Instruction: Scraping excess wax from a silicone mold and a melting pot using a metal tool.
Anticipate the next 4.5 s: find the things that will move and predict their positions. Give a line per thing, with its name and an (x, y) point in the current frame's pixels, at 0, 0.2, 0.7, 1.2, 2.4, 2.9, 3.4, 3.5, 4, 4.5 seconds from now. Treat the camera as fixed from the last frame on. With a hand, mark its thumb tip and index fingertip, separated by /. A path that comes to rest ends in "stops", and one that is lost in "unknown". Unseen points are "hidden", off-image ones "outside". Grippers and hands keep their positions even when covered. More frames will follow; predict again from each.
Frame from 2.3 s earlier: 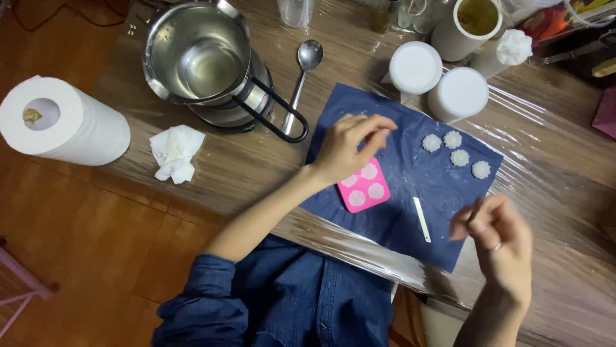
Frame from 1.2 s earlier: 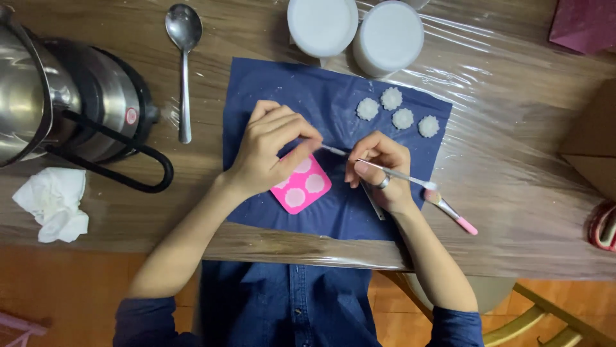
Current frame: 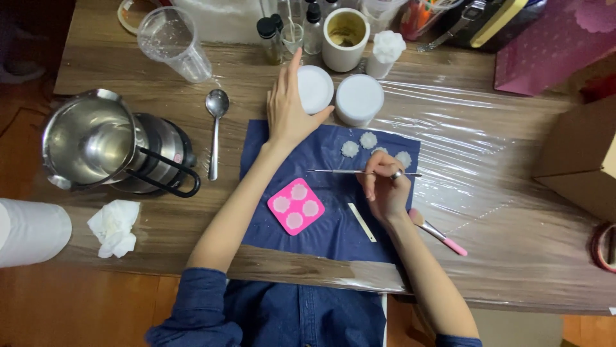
thin metal sculpting tool: (364, 173) (373, 168) (400, 151) (413, 122) (430, 134) stops
round white wax-filled container: (312, 90) (310, 96) (302, 125) (304, 86) (299, 87) stops
left hand: (331, 108)/(298, 51) (332, 114)/(296, 58) (329, 149)/(287, 86) (323, 100)/(300, 60) (374, 118)/(381, 82) (371, 119)/(387, 90) (368, 126)/(381, 98) (369, 124)/(381, 93) (361, 124)/(363, 89) (363, 137)/(366, 107)
right hand: (376, 169)/(369, 174) (385, 166)/(380, 172) (417, 158)/(417, 162) (432, 143)/(416, 135) stops

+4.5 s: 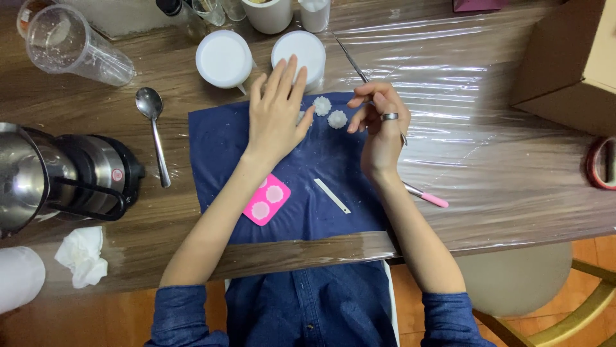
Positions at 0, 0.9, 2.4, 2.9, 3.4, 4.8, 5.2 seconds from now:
thin metal sculpting tool: (369, 86) (369, 89) (356, 88) (353, 89) (357, 91) (362, 102) (361, 103)
left hand: (312, 104)/(304, 69) (317, 108)/(297, 62) (304, 213)/(298, 160) (311, 210)/(308, 159) (322, 210)/(312, 160) (279, 197)/(262, 150) (302, 209)/(283, 156)
right hand: (377, 94)/(359, 94) (377, 95)/(359, 95) (373, 96)/(359, 90) (366, 99)/(353, 97) (368, 99)/(354, 97) (363, 99)/(348, 99) (363, 102)/(348, 100)

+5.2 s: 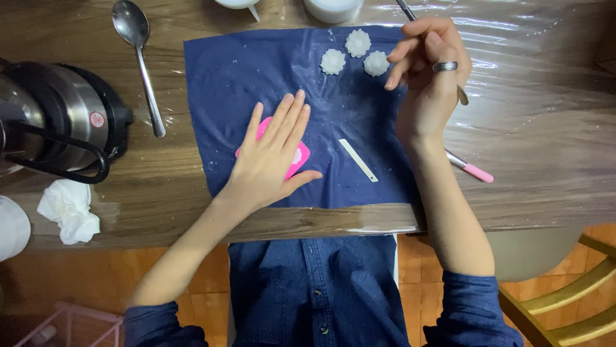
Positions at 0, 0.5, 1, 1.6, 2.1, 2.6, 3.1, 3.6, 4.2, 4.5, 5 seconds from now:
pink silicone flower mold: (273, 152) (273, 152) (273, 152) (273, 152) (273, 152) (273, 152) (273, 152) (273, 152) (274, 152) (265, 155) (273, 129)
left hand: (324, 174)/(307, 107) (326, 171)/(313, 108) (344, 165)/(334, 103) (343, 163)/(335, 105) (325, 147)/(304, 87) (326, 148)/(306, 87) (334, 148)/(321, 86) (326, 160)/(314, 103) (306, 163)/(283, 119) (296, 162)/(265, 123) (304, 141)/(277, 94)

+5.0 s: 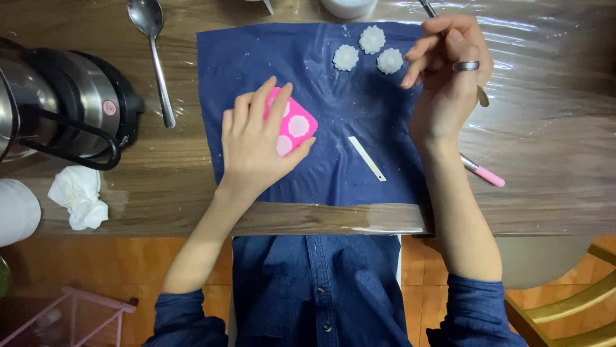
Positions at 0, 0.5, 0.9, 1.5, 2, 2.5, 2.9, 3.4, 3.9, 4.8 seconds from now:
thin metal sculpting tool: (449, 39) (447, 42) (445, 42) (449, 43) (445, 42) (447, 43) (449, 43) (451, 43) (440, 43) (426, 39)
pink silicone flower mold: (282, 123) (280, 124) (280, 124) (282, 124) (269, 132) (329, 156) (329, 155) (286, 148) (258, 140) (258, 140)
left hand: (313, 137)/(288, 88) (330, 150)/(321, 90) (328, 150)/(321, 92) (311, 151)/(285, 90) (286, 156)/(258, 87) (336, 185)/(345, 138) (335, 181)/(344, 141) (295, 178)/(293, 126) (319, 223)/(309, 169) (276, 175)/(241, 122)
right hand: (453, 35)/(427, 34) (450, 36)/(424, 35) (451, 37)/(425, 35) (452, 36)/(426, 34) (450, 36)/(424, 33) (452, 37)/(428, 34) (453, 35)/(428, 34) (454, 33)/(428, 31) (445, 37)/(424, 33) (436, 40)/(418, 36)

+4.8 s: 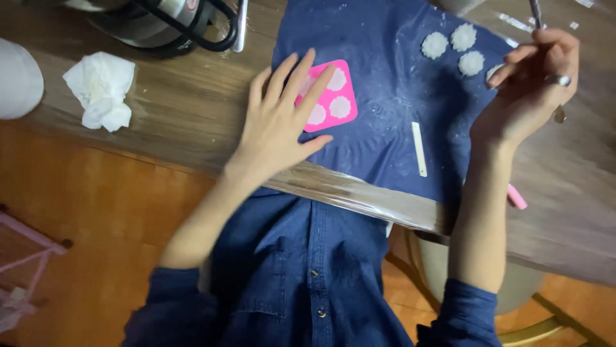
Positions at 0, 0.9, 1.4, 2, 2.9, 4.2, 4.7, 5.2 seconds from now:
thin metal sculpting tool: (544, 46) (534, 47) (528, 47) (527, 60) (542, 69) (452, 151) (445, 151) (445, 151)
pink silicone flower mold: (324, 96) (325, 98) (350, 117) (368, 126) stops
flat metal blade: (419, 148) (419, 148) (419, 148) (419, 148) (419, 148) (419, 148) (419, 148) (417, 167)
left hand: (329, 138)/(330, 68) (338, 140)/(340, 58) (356, 156)/(370, 78) (373, 207)/(384, 140) (378, 195)/(376, 138) (360, 198)/(364, 141) (420, 173)/(431, 132) (418, 156)/(448, 125)
right hand: (557, 49)/(534, 42) (558, 49)/(531, 41) (556, 53)/(525, 41) (554, 52)/(520, 44) (560, 54)/(528, 48) (424, 184)/(444, 155) (425, 168)/(430, 172) (426, 168)/(431, 174)

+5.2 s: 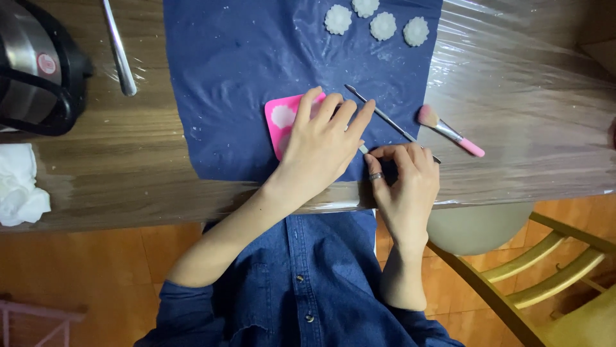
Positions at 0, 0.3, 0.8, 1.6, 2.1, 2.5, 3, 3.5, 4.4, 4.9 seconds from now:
flat metal blade: (364, 149) (361, 147) (358, 148) (351, 131) (345, 138) (346, 125) (345, 125) (346, 125) (335, 108) (329, 100)
left hand: (360, 139)/(375, 103) (342, 133)/(356, 119) (344, 125)/(350, 126) (333, 182)/(322, 136) (332, 189)/(321, 137) (333, 186)/(322, 130) (332, 189)/(323, 133) (331, 187)/(322, 131) (328, 179)/(324, 131) (318, 164)/(307, 123)
right hand: (369, 152)/(376, 156) (369, 154)/(378, 156) (364, 155)/(372, 159) (367, 143)/(364, 147) (362, 146)/(362, 155) (363, 135)/(364, 144) (363, 133)/(365, 145) (366, 132)/(367, 145) (359, 114)/(358, 127) (358, 105)/(350, 108)

